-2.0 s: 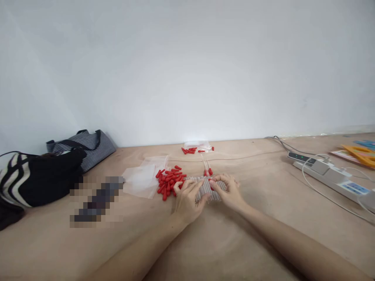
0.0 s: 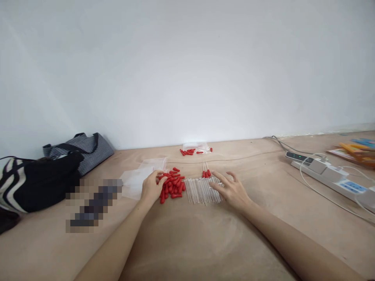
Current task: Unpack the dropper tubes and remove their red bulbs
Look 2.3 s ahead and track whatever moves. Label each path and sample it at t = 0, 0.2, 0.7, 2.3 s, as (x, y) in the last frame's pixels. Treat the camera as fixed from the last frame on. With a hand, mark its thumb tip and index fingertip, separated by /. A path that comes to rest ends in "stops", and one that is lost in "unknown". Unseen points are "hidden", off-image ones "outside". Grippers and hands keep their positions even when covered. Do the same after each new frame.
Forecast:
glass dropper with red bulb: (208, 169) (208, 169) (208, 169) (213, 159)
left hand: (165, 177)/(165, 174) (164, 176)/(165, 175) (177, 177)/(176, 175) (198, 197)/(198, 198)
right hand: (222, 186)/(211, 184) (225, 185)/(211, 175) (219, 185)/(210, 184) (211, 166)/(213, 169)

